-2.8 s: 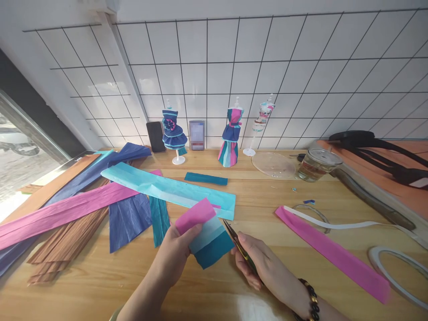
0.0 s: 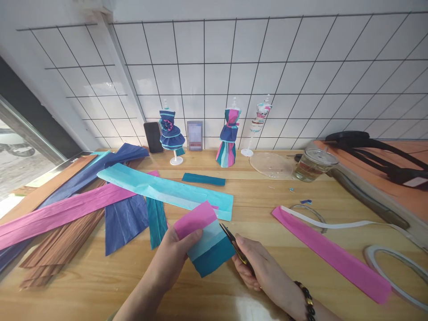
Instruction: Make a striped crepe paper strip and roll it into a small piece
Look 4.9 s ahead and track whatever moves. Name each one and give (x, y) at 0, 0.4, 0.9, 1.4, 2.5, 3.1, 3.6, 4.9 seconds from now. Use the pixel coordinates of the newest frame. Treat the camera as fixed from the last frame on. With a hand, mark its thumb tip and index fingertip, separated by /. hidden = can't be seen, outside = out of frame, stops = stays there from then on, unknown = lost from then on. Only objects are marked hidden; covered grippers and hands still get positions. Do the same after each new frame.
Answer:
pink, light blue and teal striped crepe paper piece: (206, 239) (203, 237) (203, 238) (210, 244) (216, 249) (217, 248) (217, 247) (211, 248)
left hand: (203, 228)/(208, 222) (201, 228)/(205, 228) (200, 227)/(205, 221) (208, 233)/(215, 228) (213, 237)/(221, 232) (214, 237)/(220, 237) (214, 238)/(219, 240) (207, 234)/(214, 229)

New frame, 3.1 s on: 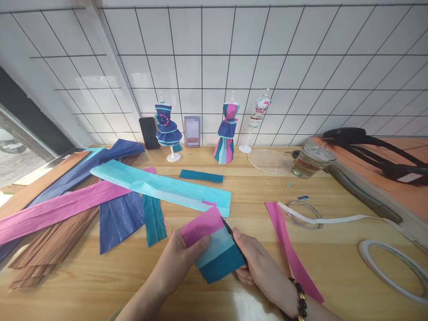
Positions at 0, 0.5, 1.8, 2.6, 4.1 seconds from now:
pink, light blue and teal striped crepe paper piece: (214, 245) (214, 244) (208, 246) (214, 253) (220, 260)
left hand: (211, 235)/(218, 234) (211, 235)/(217, 237) (204, 232)/(211, 227) (212, 240)/(221, 235) (219, 245)/(228, 237)

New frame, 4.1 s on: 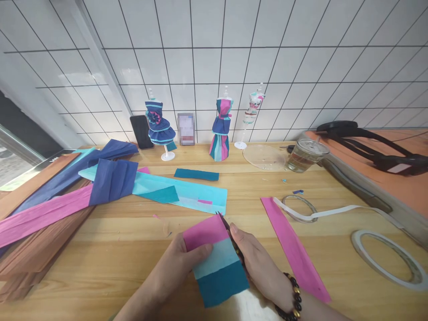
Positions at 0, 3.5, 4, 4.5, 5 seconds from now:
pink, light blue and teal striped crepe paper piece: (216, 259) (232, 242) (228, 218) (222, 222) (229, 204)
black and gold thread snips: (233, 240) (239, 226) (260, 207) (256, 206) (265, 204)
left hand: (214, 244)/(224, 236) (260, 261)/(252, 257) (216, 199)/(219, 199) (218, 207)/(211, 192) (238, 217)/(237, 200)
right hand: (230, 224)/(233, 252) (229, 257)/(246, 240) (237, 211)/(255, 218) (234, 214)/(250, 218) (242, 206)/(258, 215)

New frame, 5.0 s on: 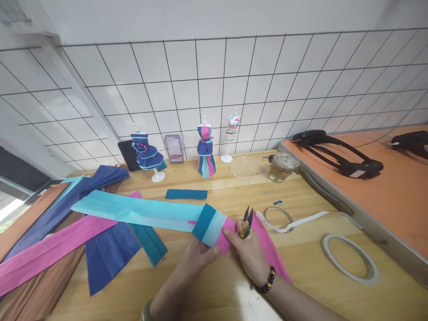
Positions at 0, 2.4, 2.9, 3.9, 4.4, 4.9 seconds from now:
pink, light blue and teal striped crepe paper piece: (215, 229) (203, 237) (192, 228) (201, 234) stops
black and gold thread snips: (246, 225) hidden (222, 243) (228, 252) stops
left hand: (220, 245)/(221, 224) (213, 238)/(213, 225) (200, 225)/(199, 218) (210, 233)/(211, 226) stops

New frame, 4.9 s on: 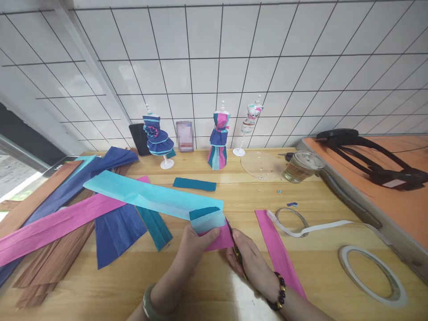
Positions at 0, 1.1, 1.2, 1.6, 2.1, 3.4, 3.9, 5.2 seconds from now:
pink, light blue and teal striped crepe paper piece: (210, 226) (211, 227) (210, 227) (212, 228) (208, 223) (212, 227) (221, 238) (229, 238)
black and gold thread snips: (236, 247) (236, 247) (235, 246) (235, 245) (242, 217) (247, 212) (244, 209) (244, 209)
left hand: (222, 229)/(221, 221) (222, 228)/(221, 220) (222, 227)/(221, 219) (223, 228)/(223, 220) (218, 226)/(217, 217) (221, 230)/(221, 220) (226, 245)/(229, 230) (220, 231)/(223, 230)
right hand: (235, 231)/(232, 254) (236, 229)/(231, 255) (237, 230)/(232, 256) (235, 229)/(233, 253) (246, 218)/(236, 217) (242, 222)/(243, 234) (243, 221)/(239, 215) (240, 225)/(243, 207)

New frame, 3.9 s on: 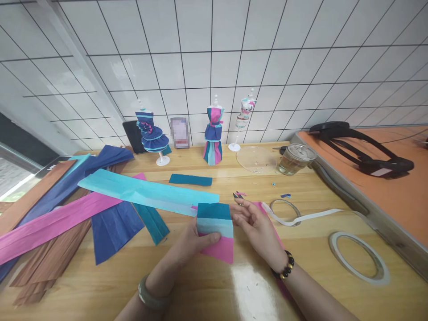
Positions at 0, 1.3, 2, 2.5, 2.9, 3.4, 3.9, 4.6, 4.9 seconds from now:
left hand: (221, 235)/(224, 222) (215, 223)/(219, 222) (215, 223)/(219, 223) (214, 222)/(217, 222) (213, 221)/(217, 218) (214, 222)/(215, 217) (214, 224)/(213, 214) (215, 224)/(216, 218) (212, 220)/(212, 210)
right hand: (237, 212)/(233, 207) (234, 217)/(238, 200) (231, 220)/(232, 206) (231, 221)/(232, 205) (229, 223)/(230, 207) (226, 227)/(227, 210) (225, 227)/(227, 209) (225, 227)/(228, 209) (227, 225)/(231, 207)

